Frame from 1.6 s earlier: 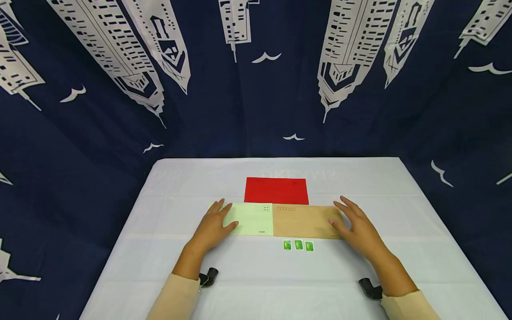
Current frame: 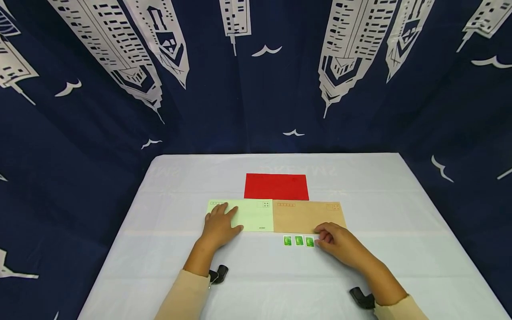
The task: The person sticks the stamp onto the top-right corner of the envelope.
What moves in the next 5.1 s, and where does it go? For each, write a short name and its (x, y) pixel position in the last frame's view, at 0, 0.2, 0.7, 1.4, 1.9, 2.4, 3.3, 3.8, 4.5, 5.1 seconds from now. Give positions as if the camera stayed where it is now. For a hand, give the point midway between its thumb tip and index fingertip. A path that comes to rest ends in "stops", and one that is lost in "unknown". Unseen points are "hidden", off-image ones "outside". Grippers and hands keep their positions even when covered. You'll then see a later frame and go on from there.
green postage stamp: (310, 242) (310, 242) (310, 242) (310, 241) (310, 242) (310, 235) (299, 219) (291, 216) (284, 213) (276, 209)
right hand: (321, 238) (320, 239) (318, 241) (319, 241) (320, 240) (322, 234) (310, 219) (303, 216) (294, 212) (286, 208)

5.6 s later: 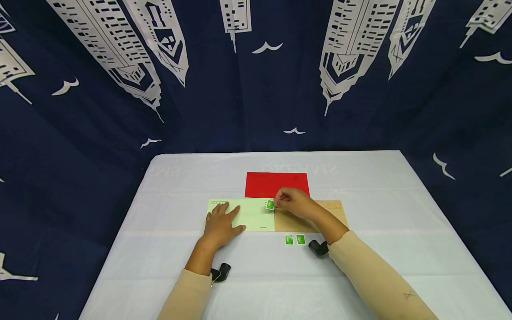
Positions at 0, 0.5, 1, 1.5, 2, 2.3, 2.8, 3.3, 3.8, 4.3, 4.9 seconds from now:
green postage stamp: (270, 204) (266, 203) (263, 204) stops
right hand: (282, 203) (277, 201) (274, 202) (272, 202) stops

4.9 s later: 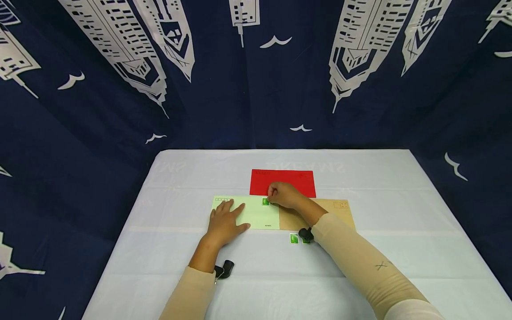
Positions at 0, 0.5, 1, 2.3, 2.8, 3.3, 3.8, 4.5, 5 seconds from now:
right hand: (274, 199) (274, 199) (276, 195) (301, 195) (311, 208) (315, 224) (319, 230) (319, 237) (319, 238)

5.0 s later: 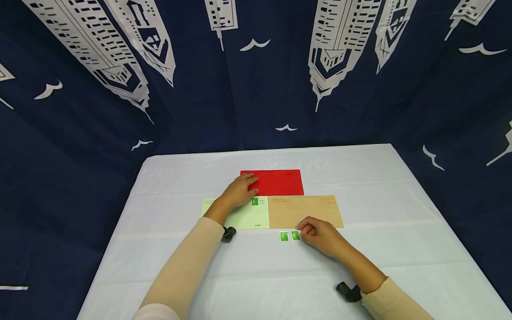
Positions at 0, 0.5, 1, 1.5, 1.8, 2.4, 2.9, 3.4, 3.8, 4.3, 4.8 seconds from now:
green postage stamp: (295, 236) (295, 236) (295, 236) (295, 236) (295, 236) (295, 236) (295, 236) (296, 235) (297, 230) (298, 220) (299, 208)
right hand: (306, 234) (305, 234) (305, 234) (304, 235) (304, 236) (306, 235) (307, 235) (308, 235) (308, 228) (307, 219) (309, 207)

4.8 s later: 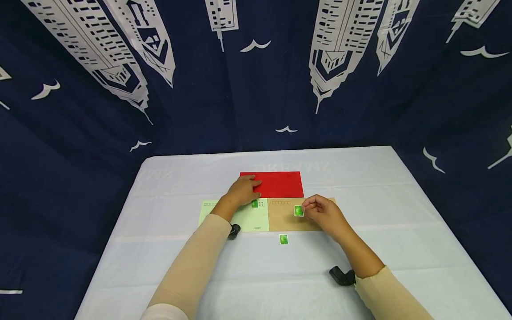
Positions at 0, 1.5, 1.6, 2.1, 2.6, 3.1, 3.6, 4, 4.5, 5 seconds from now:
green postage stamp: (299, 211) (295, 183) (295, 182) (294, 181) (293, 179) (292, 177) (291, 177) stops
right hand: (309, 210) (305, 181) (305, 180) (304, 179) (303, 177) (302, 175) (300, 174) stops

